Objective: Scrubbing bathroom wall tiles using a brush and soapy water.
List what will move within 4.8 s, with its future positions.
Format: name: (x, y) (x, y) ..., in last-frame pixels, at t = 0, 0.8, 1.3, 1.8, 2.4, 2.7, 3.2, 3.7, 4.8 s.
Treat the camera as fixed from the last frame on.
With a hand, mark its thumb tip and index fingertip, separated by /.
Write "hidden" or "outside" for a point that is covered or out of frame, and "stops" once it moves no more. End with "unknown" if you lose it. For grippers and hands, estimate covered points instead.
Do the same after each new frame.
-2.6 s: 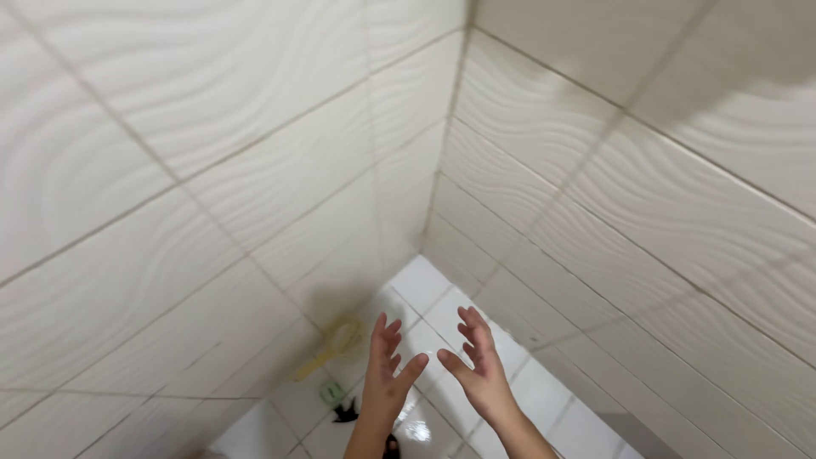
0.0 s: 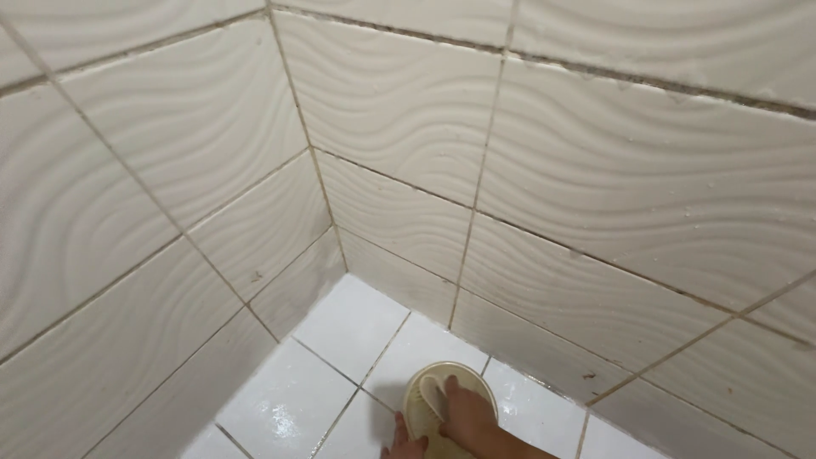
cream scrub brush: (435, 397) hidden hidden hidden outside hidden outside outside hidden

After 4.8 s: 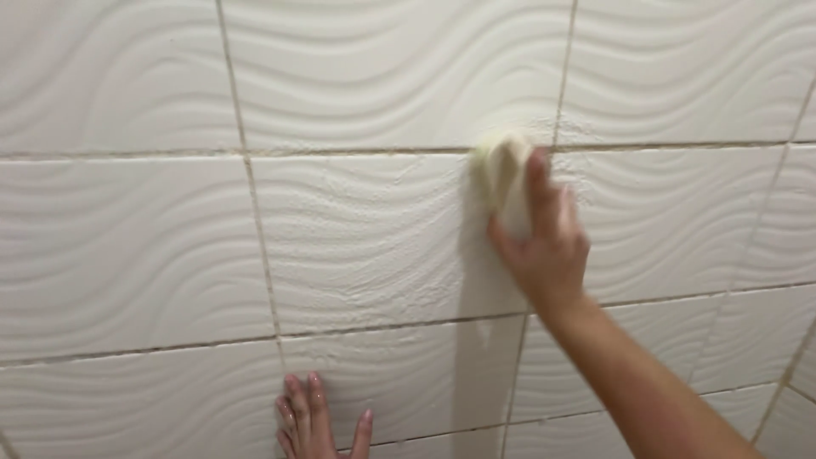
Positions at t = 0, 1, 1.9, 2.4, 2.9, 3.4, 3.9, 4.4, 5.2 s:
cream scrub brush: (505, 176) (545, 252) (695, 211) (741, 193) (773, 157) (785, 206) (750, 240) (647, 250) (788, 198)
left hand: (377, 414)/(316, 375) (415, 414)/(374, 370) (580, 325)/(525, 271) (582, 319)/(532, 264) (574, 326)/(532, 248) (570, 343)/(558, 245) (586, 338)/(568, 239) (606, 341)/(552, 253) (611, 317)/(574, 249)
right hand: (484, 213)/(525, 166) (536, 286)/(570, 258) (663, 232)/(742, 192) (698, 209)/(792, 174) (707, 189)/(795, 148) (715, 224)/outside (690, 265)/(785, 238) (641, 282)/(683, 253) (711, 211)/outside

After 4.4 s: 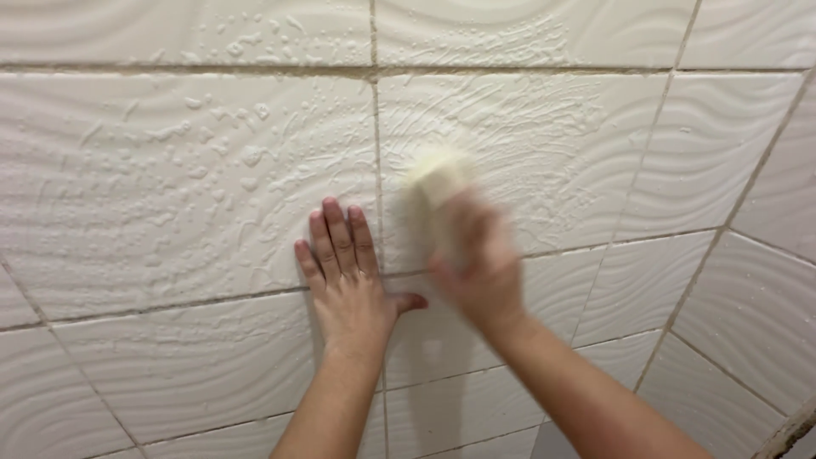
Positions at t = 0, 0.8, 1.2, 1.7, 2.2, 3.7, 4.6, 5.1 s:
cream scrub brush: (444, 198) (584, 124) (660, 126) (639, 117) (572, 155) (709, 136) (748, 108) (731, 102)
left hand: (426, 307)/(353, 206) (435, 279)/(374, 201) (466, 271)/(421, 168) (529, 261)/(496, 156) (541, 218)/(524, 123) (564, 253)/(552, 145) (587, 226)/(613, 104) (580, 225)/(623, 103)
right hand: (450, 238)/(468, 200) (520, 147)/(618, 92) (599, 144)/(711, 98) (576, 143)/(687, 80) (568, 170)/(659, 104) (640, 163)/(759, 117) (685, 134)/(810, 74) (689, 123)/(810, 60)

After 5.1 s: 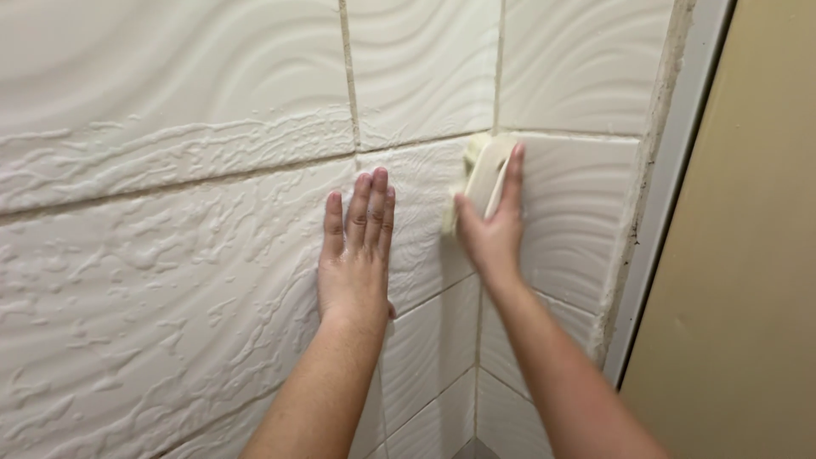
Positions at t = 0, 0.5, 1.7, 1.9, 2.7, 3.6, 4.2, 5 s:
cream scrub brush: (482, 181) (500, 220) (489, 166) (413, 196) (477, 176) (443, 270) (486, 273) (534, 136)
left hand: (385, 313)/(392, 189) (395, 256)/(430, 183) (390, 310)/(373, 190) (392, 312)/(358, 196) (398, 315)/(348, 211) (408, 308)/(386, 217) (451, 314)/(441, 224) (465, 306)/(478, 216)
right hand: (458, 200)/(523, 147) (472, 250)/(514, 180) (454, 214)/(499, 129) (415, 237)/(439, 154) (432, 218)/(497, 146) (429, 303)/(467, 260) (470, 303)/(505, 248) (517, 196)/(513, 114)

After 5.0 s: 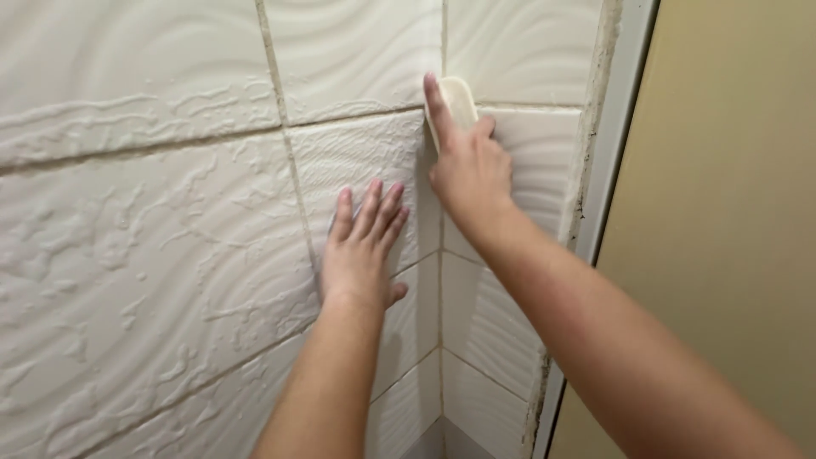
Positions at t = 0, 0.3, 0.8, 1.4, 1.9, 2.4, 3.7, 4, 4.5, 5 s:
cream scrub brush: (454, 115) (451, 226) (489, 138) (519, 100) outside outside outside outside outside outside
left hand: (400, 291)/(406, 200) (423, 253)/(414, 186) (428, 265)/(417, 192) (420, 282)/(411, 226) (417, 250)/(412, 185) (344, 241)/(369, 157) outside outside outside outside
right hand: (444, 176)/(429, 92) (467, 237)/(418, 211) (505, 163)/(502, 152) (525, 150)/(522, 140) outside outside outside outside outside outside

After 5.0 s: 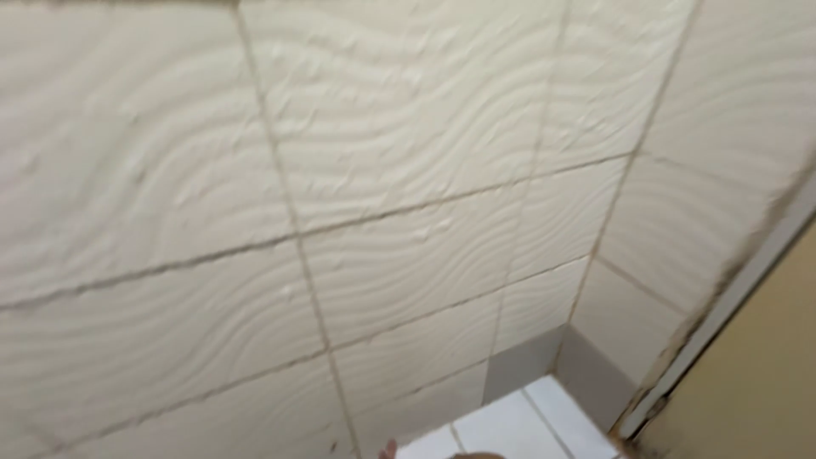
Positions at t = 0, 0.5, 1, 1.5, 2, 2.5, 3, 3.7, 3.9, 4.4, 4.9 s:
cream scrub brush: (409, 348) outside outside outside (632, 129) (647, 71) (672, 82) (630, 230) outside (699, 48) (613, 199)
left hand: outside/(406, 446) (480, 109)/(467, 5) (551, 82)/outside (562, 97)/outside (550, 128)/(595, 67) (515, 195)/(551, 112) (503, 196)/(544, 128) (567, 264)/(545, 195) (576, 261)/(555, 192) (565, 257)/(554, 188) (555, 254)/(550, 183)
right hand: (434, 437)/(424, 417) (507, 23)/outside outside outside (603, 143)/(631, 90) (657, 120)/(606, 80) (664, 133)/(632, 99) (641, 253)/(605, 229) (748, 46)/(713, 21) (731, 75)/(720, 59) (626, 215)/(622, 184)

